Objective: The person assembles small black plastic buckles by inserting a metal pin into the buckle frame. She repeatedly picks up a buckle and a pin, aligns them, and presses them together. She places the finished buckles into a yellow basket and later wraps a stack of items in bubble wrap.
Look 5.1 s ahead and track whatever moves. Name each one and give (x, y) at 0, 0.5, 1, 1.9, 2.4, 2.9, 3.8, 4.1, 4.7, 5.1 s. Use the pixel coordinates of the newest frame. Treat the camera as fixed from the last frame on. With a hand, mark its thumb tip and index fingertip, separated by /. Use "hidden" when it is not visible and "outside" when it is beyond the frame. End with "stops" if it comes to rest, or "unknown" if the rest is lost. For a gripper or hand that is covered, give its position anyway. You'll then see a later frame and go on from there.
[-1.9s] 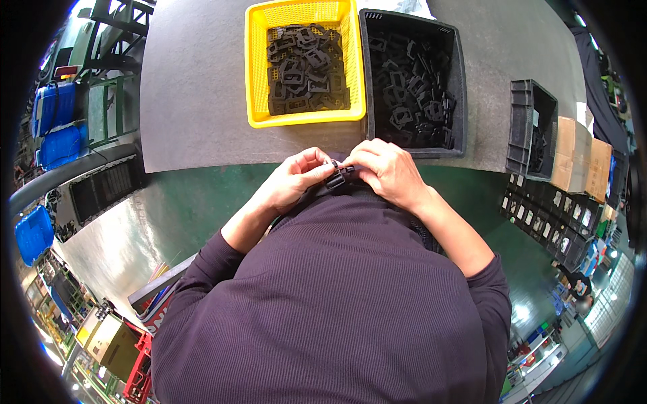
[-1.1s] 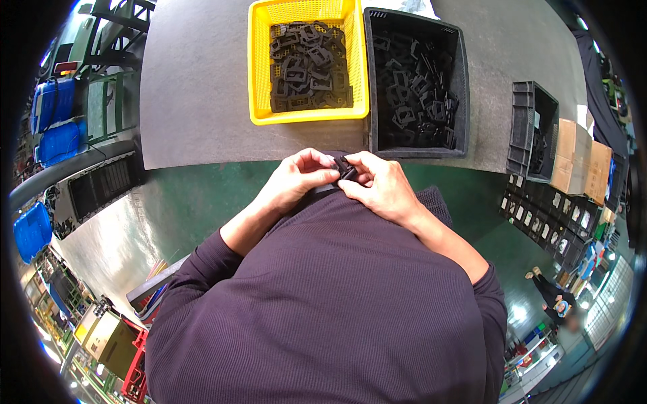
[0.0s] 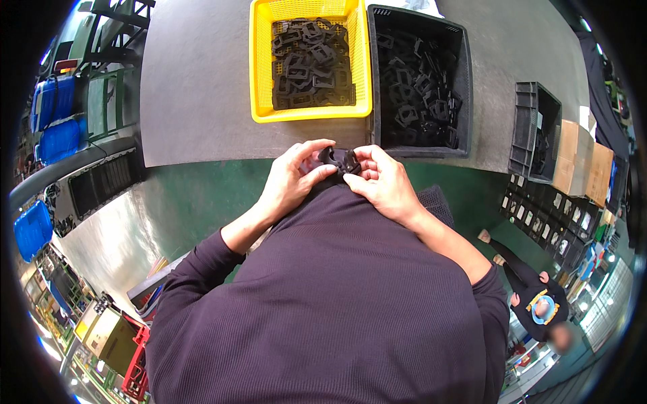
yellow plastic basket: (310, 59) (310, 59) (310, 59) (310, 59) (310, 59) (310, 59) (312, 51) (292, 30) (521, 5) (520, 58)
left hand: (328, 170)/(330, 144) (333, 166)/(341, 165) (335, 187)/(328, 174) (312, 154)/(320, 165) (308, 155)/(318, 165) (319, 144)/(322, 152) (259, 104)/(263, 87) (225, 104)/(228, 79) (457, 8)/outside (476, 67)/(478, 54)
right hand: (349, 177)/(354, 158) (346, 186)/(348, 161) (343, 178)/(344, 158) (382, 147)/(377, 150) (369, 152)/(369, 158) (363, 138)/(360, 141) (387, 158)/(393, 147) (430, 179)/(433, 171) (461, 163)/(457, 158) (530, 139)/(544, 143)

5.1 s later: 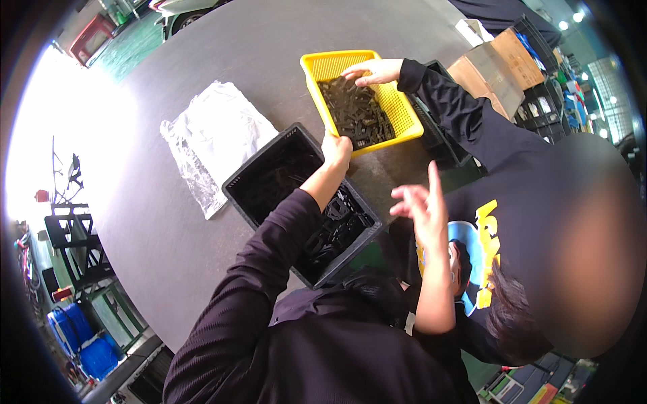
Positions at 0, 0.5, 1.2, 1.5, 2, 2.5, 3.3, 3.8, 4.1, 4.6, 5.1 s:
yellow plastic basket: (359, 103) (347, 122) (426, 81) stops
clear plastic sheet: (190, 170) (190, 170) (196, 167) (192, 168) (195, 172) (193, 145) (207, 77) (393, 40) (419, 53) (466, 75) (439, 114)
white sheet: (224, 133) (224, 133) (224, 133) (224, 133) (224, 132) (255, 88) (355, 117) (397, 118) stops
left hand: (341, 139)/(335, 123) (360, 147)/(329, 124) (202, 170)/(197, 175) (198, 169)/(198, 172) (201, 175)/(201, 170) (172, 156)/(172, 152) (188, 27)/(188, 27) outside (413, 4)/(411, 1) (465, 46)/(467, 37) (421, 124)/(415, 116)
right hand: (407, 192)/(431, 165) (392, 169)/(407, 147) (406, 125)/(428, 120) (444, 121)/(464, 118) (276, 124)/(283, 114) (309, 81)/(312, 82) (394, 135)/(404, 128) (406, 144)/(414, 137) (447, 116)/(427, 110) (506, 136)/(489, 121) (480, 159)/(479, 154)

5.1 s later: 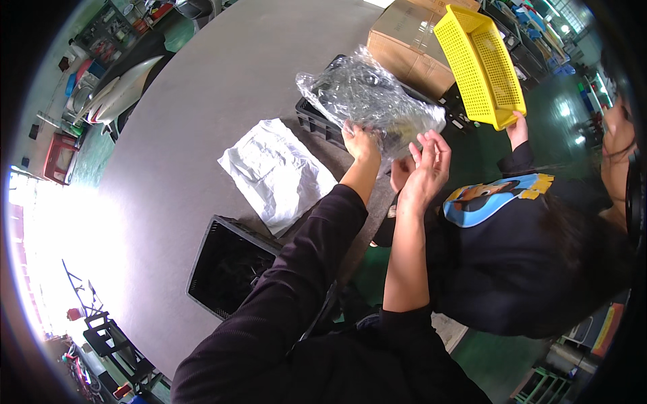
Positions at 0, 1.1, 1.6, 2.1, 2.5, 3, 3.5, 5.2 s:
black bin with vent slots: (243, 271) (253, 289) (273, 236) (293, 241) (274, 237) (282, 223) (296, 193) (295, 191)
black ribbed crate: (359, 111) (359, 111) (359, 111) (359, 111) (359, 111) (359, 111) (359, 111) (346, 100)
white sheet: (276, 174) (292, 162) (244, 149) (274, 203) (288, 207) stops
left hand: (357, 124)/(347, 119) (268, 326)/(246, 313) (276, 271)/(249, 252) (229, 247)/(200, 246) (245, 256)/(216, 244) (258, 247)/(243, 240) (280, 193)/(231, 196) (281, 229)/(267, 230)
right hand: (432, 141)/(430, 133) (320, 116)/(332, 108) (241, 77)/(270, 62) (345, 191)/(353, 187) (342, 220)/(348, 212) (345, 236)/(367, 221) (447, 132)/(449, 136) (392, 111)/(392, 113)

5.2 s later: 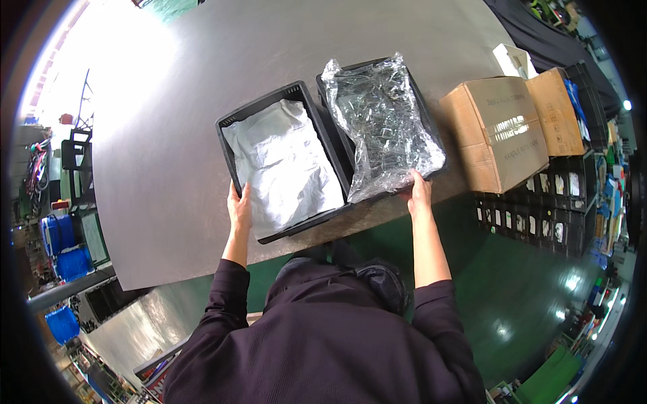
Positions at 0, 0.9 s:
black bin with vent slots: (284, 163) (295, 175)
left hand: (248, 183)/(240, 174) (366, 173)/(362, 160)
right hand: (415, 168)/(416, 168) (458, 275)/(448, 273)

